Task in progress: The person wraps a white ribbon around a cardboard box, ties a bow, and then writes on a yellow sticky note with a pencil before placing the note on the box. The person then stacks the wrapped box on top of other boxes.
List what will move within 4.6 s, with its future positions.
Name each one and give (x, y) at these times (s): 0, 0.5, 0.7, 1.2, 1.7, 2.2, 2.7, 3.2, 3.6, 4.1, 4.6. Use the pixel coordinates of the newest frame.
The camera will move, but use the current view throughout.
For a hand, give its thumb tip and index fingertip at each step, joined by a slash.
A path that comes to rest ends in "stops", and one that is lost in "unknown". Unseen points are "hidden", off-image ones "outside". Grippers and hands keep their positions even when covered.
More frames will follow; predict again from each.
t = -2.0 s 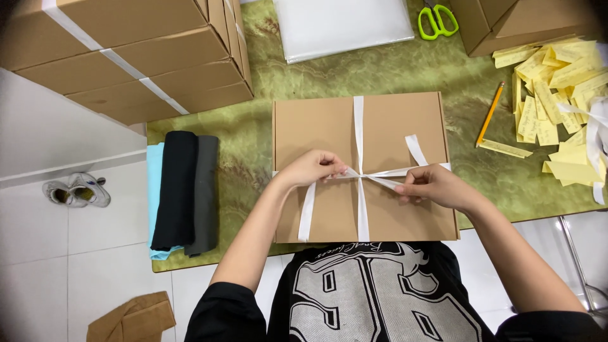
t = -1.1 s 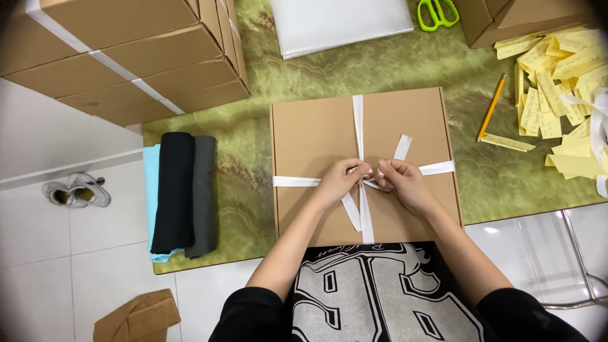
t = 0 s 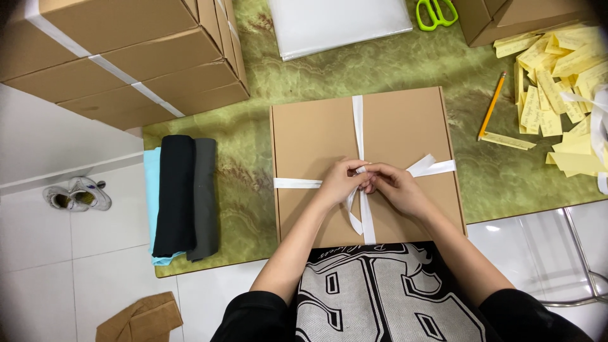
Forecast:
left hand: (372, 175)/(375, 165) (371, 174)/(365, 160) (371, 174)/(370, 161) (372, 178)/(377, 178) (371, 182)/(375, 180) (366, 177)/(373, 173) (368, 172)/(374, 169) (343, 171)/(341, 174) (351, 163)/(358, 161) (349, 165)/(359, 147) (346, 169)/(346, 153)
right hand: (371, 179)/(360, 169) (369, 179)/(377, 164) (370, 180)/(377, 165) (377, 177)/(383, 161) (381, 171)/(379, 151) (370, 175)/(369, 165) (377, 172)/(376, 168) (405, 163)/(404, 163) (392, 155)/(390, 139) (375, 191)/(379, 188) (388, 149)/(387, 141)

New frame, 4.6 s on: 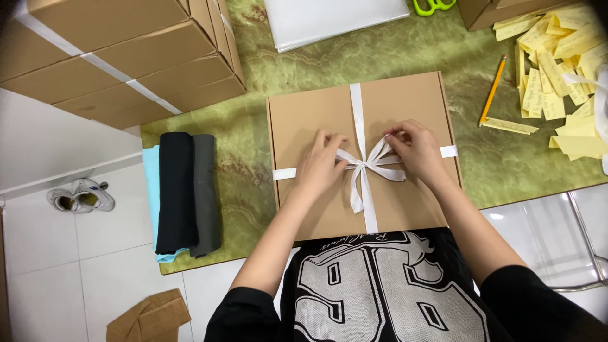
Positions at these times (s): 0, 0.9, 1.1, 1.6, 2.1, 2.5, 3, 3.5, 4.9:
white ribbon: (364, 164) (365, 166) (392, 163) (367, 155) stops
yellow sticky note: (579, 146) (579, 146) (579, 146) (579, 146) (587, 143) (591, 138) (577, 139) (519, 93) (396, 140)
orange pencil: (492, 91) (492, 91) (492, 91) (492, 91) (492, 91) (492, 91) (492, 91) (492, 91) (459, 175)
left hand: (345, 163)/(344, 146) (373, 163)/(369, 148) (416, 169)/(417, 160) (552, 154)/(551, 151) (568, 145)/(561, 135) (581, 129)/(560, 129) (551, 139)/(543, 130) (498, 104)/(480, 99) (377, 149)/(371, 141)
right hand: (387, 141)/(386, 133) (418, 168)/(419, 161) (433, 165)/(430, 157) (576, 159)/(567, 159) (578, 148)/(560, 160) (576, 145)/(564, 153) (601, 138)/(591, 160) (522, 109)/(517, 111) (439, 162)/(438, 151)

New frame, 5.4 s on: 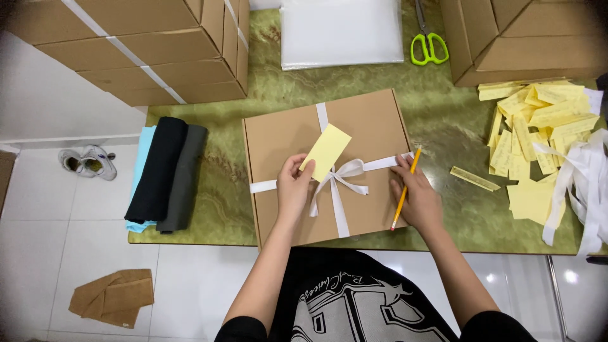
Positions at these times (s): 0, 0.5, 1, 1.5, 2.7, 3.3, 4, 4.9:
yellow sticky note: (325, 152) (360, 136) (350, 130) stops
orange pencil: (406, 188) (432, 160) (392, 124) (404, 121) (382, 133) (385, 134) (385, 133) (390, 130)
left hand: (314, 163)/(311, 157) (348, 133)/(346, 132) (337, 136)/(329, 120) (334, 138)/(324, 119) (337, 144)/(327, 117) stops
right hand: (392, 183)/(392, 171) (432, 143)/(405, 136) (370, 110)/(365, 104) (368, 120)/(368, 117) (342, 140)/(342, 136) (344, 139)/(344, 136) (347, 138)/(346, 135) (352, 135)/(351, 132)

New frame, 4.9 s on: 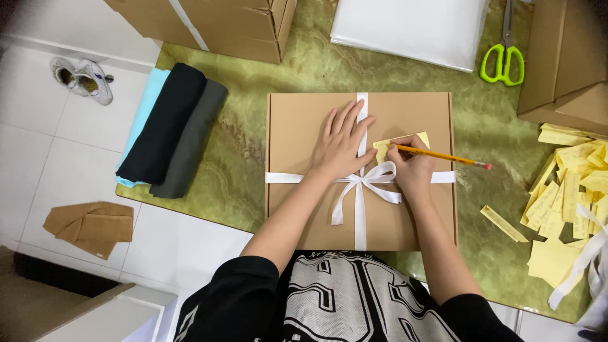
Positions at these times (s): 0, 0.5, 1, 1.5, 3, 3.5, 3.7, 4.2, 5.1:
orange pencil: (440, 156) (445, 158) (446, 154) (448, 153) (454, 154) (455, 154) (457, 153) (456, 157) (463, 151)
right hand: (392, 146)/(393, 142) (394, 146)/(394, 141) (395, 146)/(395, 142) (398, 146)/(396, 142) (404, 145)/(403, 141) (407, 144)/(405, 141) (408, 144)/(406, 140) (408, 142)/(407, 138) (413, 142)/(411, 138)

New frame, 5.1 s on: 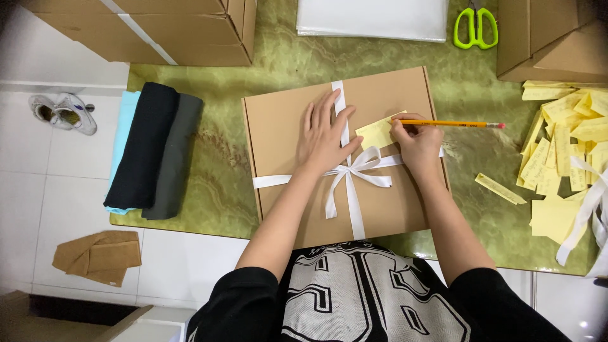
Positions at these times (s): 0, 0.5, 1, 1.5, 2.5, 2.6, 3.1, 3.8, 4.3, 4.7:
orange pencil: (447, 123) (448, 124) (449, 125) (450, 127) (457, 124) (460, 123) (444, 133) (421, 133) (422, 132) (472, 129)
right hand: (396, 122)/(393, 119) (397, 122)/(394, 120) (399, 121)/(397, 118) (401, 120)/(400, 115) (409, 118)/(407, 115) (409, 118)/(407, 114) (391, 125)/(388, 120) (371, 135)/(367, 132) (375, 135)/(371, 133) (424, 112)/(424, 108)

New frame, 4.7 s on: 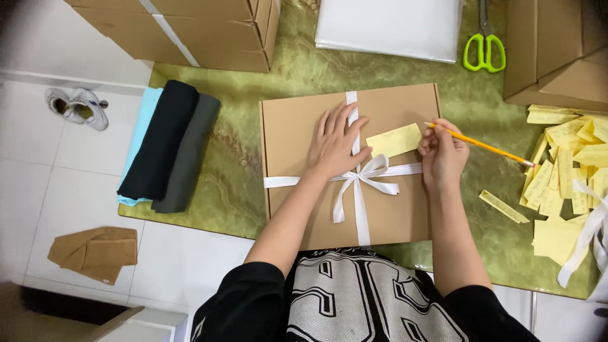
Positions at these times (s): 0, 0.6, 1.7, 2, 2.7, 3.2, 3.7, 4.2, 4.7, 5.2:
orange pencil: (480, 144) (479, 148) (431, 145) (433, 147) (436, 145) (438, 147) (441, 147) (445, 146) stops
right hand: (434, 125)/(434, 122) (456, 134)/(456, 129) (386, 147)/(384, 143) (388, 145)/(385, 142) (389, 146)/(388, 144) (391, 145)/(389, 142) (393, 145)/(391, 142) (398, 142)/(395, 141) stops

